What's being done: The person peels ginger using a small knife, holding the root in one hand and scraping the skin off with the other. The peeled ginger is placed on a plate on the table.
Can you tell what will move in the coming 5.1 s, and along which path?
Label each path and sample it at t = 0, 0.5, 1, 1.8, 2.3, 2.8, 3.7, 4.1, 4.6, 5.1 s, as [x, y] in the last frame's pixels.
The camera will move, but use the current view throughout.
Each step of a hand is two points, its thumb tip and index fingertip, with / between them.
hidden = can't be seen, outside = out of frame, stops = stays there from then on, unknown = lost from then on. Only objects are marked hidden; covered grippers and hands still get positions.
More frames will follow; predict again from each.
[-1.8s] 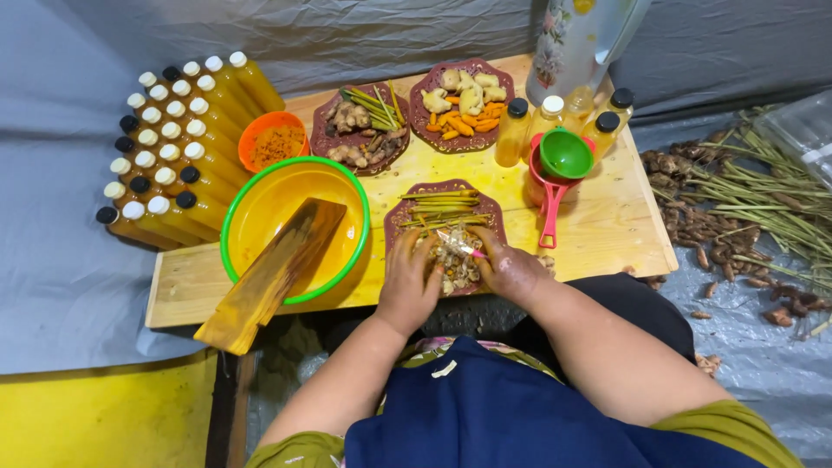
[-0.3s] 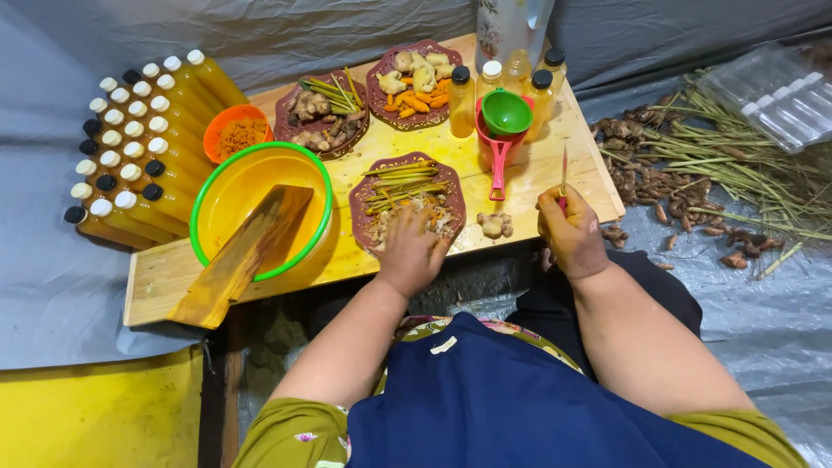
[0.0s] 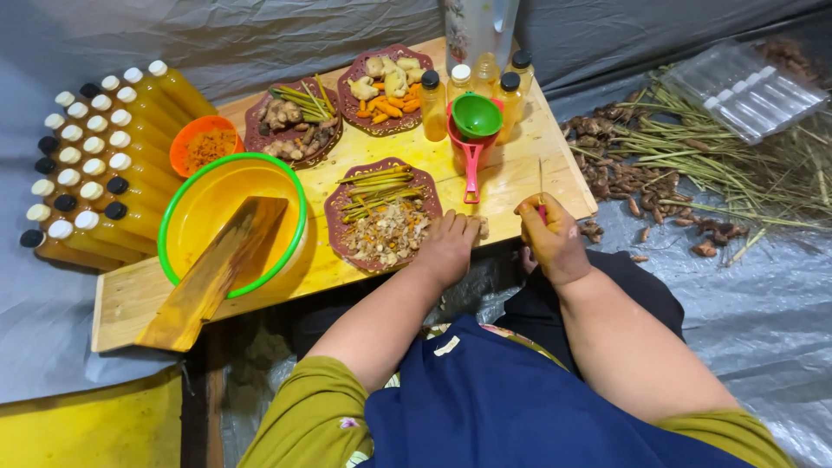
knobby ginger root: [480, 227] [477, 239] [389, 259] [340, 255] [346, 254] [353, 261] [349, 258] [346, 258] [345, 257] [337, 259]
small pink-handled knife: [541, 195] [546, 187] [423, 232] [365, 262] [367, 263] [370, 267] [367, 263] [371, 261] [370, 259] [366, 256]
left hand: [470, 244]/[478, 221] [476, 258]/[477, 226] [381, 266]/[389, 246] [345, 260]/[334, 242] [343, 263]/[333, 247] [346, 267]/[339, 253] [353, 269]/[337, 253] [355, 270]/[334, 252] [356, 269]/[334, 250] [350, 269]/[327, 251]
right hand: [524, 205]/[516, 213] [530, 201]/[516, 201] [420, 242]/[410, 224] [377, 268]/[358, 241] [377, 270]/[359, 243] [377, 275]/[355, 250] [379, 271]/[362, 248] [382, 268]/[369, 243] [382, 265]/[372, 239] [378, 262]/[361, 233]

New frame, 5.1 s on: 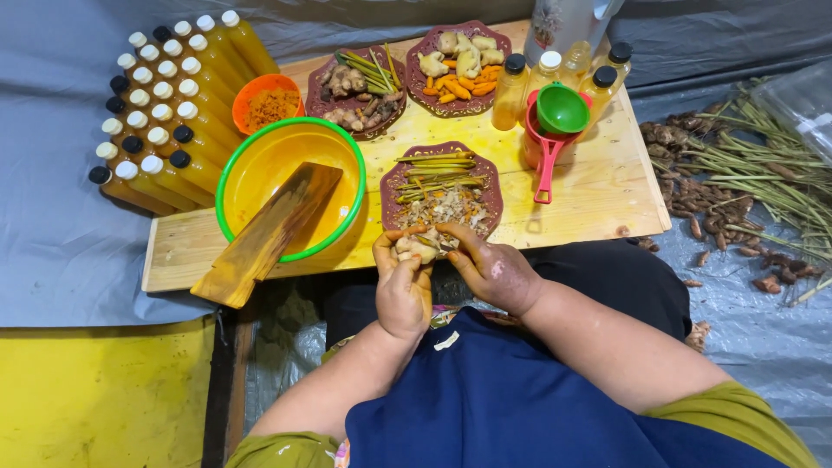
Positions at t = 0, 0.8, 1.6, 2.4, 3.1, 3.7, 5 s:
knobby ginger root: [416, 247] [419, 250] [416, 237] [425, 241] [425, 240] [423, 243] [434, 246]
small pink-handled knife: [439, 247] [440, 238] [440, 230] [446, 229] [446, 216] [442, 228] [454, 232]
left hand: [417, 257]/[397, 235] [421, 260]/[402, 237] [404, 240]/[400, 226] [408, 243]/[408, 230] [409, 241]/[416, 230] [410, 241]/[420, 232] [443, 258]/[441, 236]
right hand: [451, 255]/[438, 222] [450, 247]/[438, 223] [442, 240]/[429, 215] [450, 232]/[435, 221] [452, 226]/[442, 215] [447, 232]/[433, 223] [447, 242]/[441, 230]

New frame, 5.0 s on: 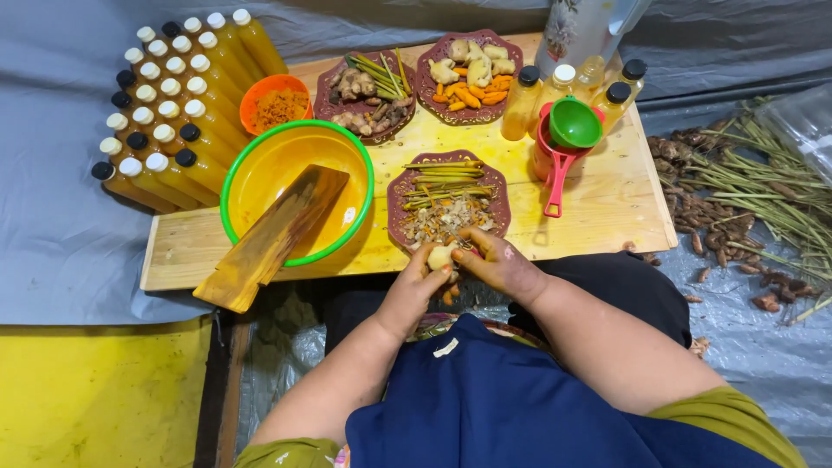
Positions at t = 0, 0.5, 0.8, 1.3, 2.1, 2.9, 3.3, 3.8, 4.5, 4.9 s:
small pink-handled knife: [462, 243] [455, 229] [454, 243] [459, 231] [455, 247] [456, 225] [454, 253] [461, 241] [467, 222] [478, 250]
left hand: [449, 269]/[449, 246] [442, 265]/[440, 244] [444, 265]/[435, 242] [439, 264]/[441, 243] [443, 266]/[441, 242] [429, 256]/[439, 252] [427, 256]/[442, 270] [430, 254]/[447, 271] [426, 259]/[433, 241] [420, 257]/[422, 236]
right hand: [455, 253]/[448, 241] [467, 241]/[451, 230] [458, 247]/[443, 232] [474, 236]/[457, 241] [460, 248]/[447, 230] [473, 240]/[459, 229] [457, 252]/[441, 225] [470, 241]/[450, 224] [481, 232]/[462, 232] [470, 234]/[468, 219]

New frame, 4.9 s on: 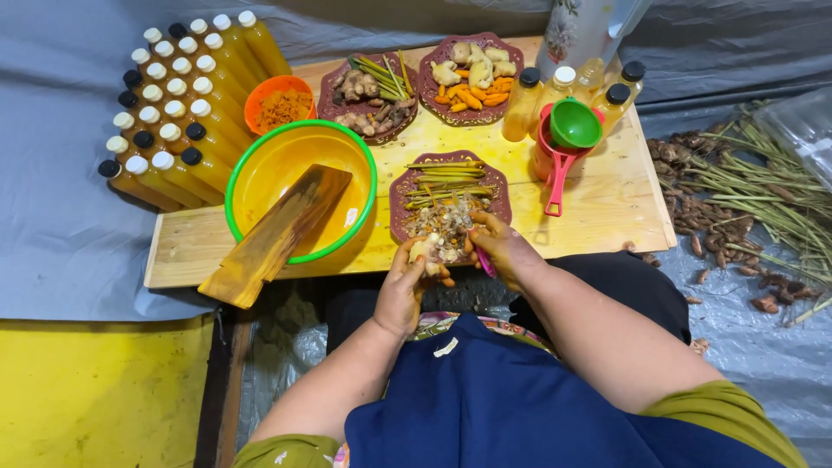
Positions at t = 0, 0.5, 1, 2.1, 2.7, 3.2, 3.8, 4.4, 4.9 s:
knobby ginger root: [426, 252] [461, 272] [460, 296] [409, 301] [418, 310] [413, 306] [443, 288] [433, 270] [434, 276]
small pink-handled knife: [478, 250] [459, 242] [451, 266] [399, 274] [404, 276] [402, 269] [468, 244] [460, 282] [454, 291]
left hand: [421, 256]/[423, 236] [452, 276]/[458, 255] [459, 307]/[463, 280] [402, 310]/[409, 288] [414, 322]/[418, 298] [409, 317]/[416, 292] [436, 291]/[447, 272] [427, 277]/[429, 252] [431, 290]/[432, 257]
right hand: [471, 234]/[469, 219] [460, 241]/[462, 235] [441, 247]/[443, 253] [514, 255]/[497, 223] [505, 222]/[511, 220] [500, 224]/[515, 215] [460, 252]/[461, 254] [475, 289]/[461, 260] [469, 298]/[450, 270]

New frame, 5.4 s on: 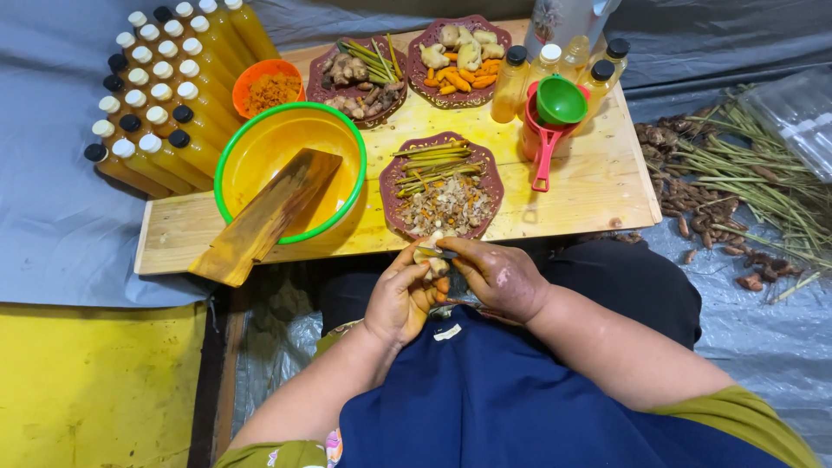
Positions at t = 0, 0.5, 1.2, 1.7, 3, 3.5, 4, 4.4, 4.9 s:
knobby ginger root: [430, 255] [428, 248] [408, 235] [403, 220] [415, 224] [411, 223] [408, 223] [412, 224] [416, 231]
small pink-handled knife: [442, 254] [441, 246] [441, 210] [418, 223] [425, 213] [449, 194] [418, 224] stops
left hand: [426, 264]/[431, 236] [425, 257]/[428, 231] [404, 245]/[407, 216] [399, 231]/[398, 202] [410, 233]/[407, 206] [415, 237]/[405, 206] [410, 234]/[403, 206] [413, 235]/[408, 210] [419, 242]/[413, 219]
right hand: [455, 264]/[439, 240] [452, 254]/[437, 231] [448, 213]/[434, 198] [429, 229]/[415, 203] [431, 218]/[421, 200] [456, 200]/[454, 177] [429, 229]/[415, 206] [433, 231]/[423, 205] [436, 231]/[425, 210]

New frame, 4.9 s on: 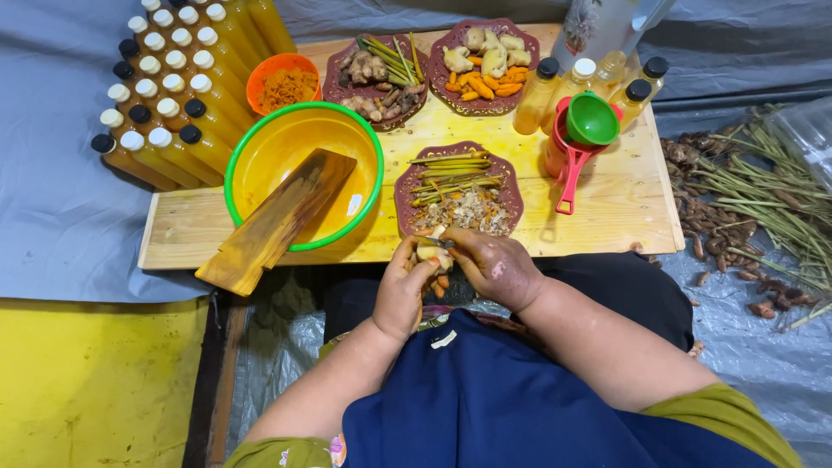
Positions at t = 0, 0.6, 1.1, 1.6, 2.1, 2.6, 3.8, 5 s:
knobby ginger root: [433, 248] [430, 242] [428, 244] [433, 248] [427, 252] [416, 254] [426, 256] [431, 262]
small pink-handled knife: [441, 243] [473, 221] [439, 247] [475, 217] [468, 214] [434, 255] [435, 252] [472, 213]
left hand: [436, 261]/[430, 235] [435, 260]/[427, 228] [435, 260]/[424, 230] [434, 265]/[426, 234] [414, 260]/[424, 234] [405, 254]/[420, 234] [419, 265]/[420, 234] [422, 261]/[432, 249]
right hand: [455, 253]/[445, 231] [475, 231]/[472, 212] [452, 255]/[437, 232] [486, 213]/[472, 200] [478, 218]/[468, 199] [448, 261]/[435, 239] [445, 261]/[432, 239] [485, 215]/[474, 203]

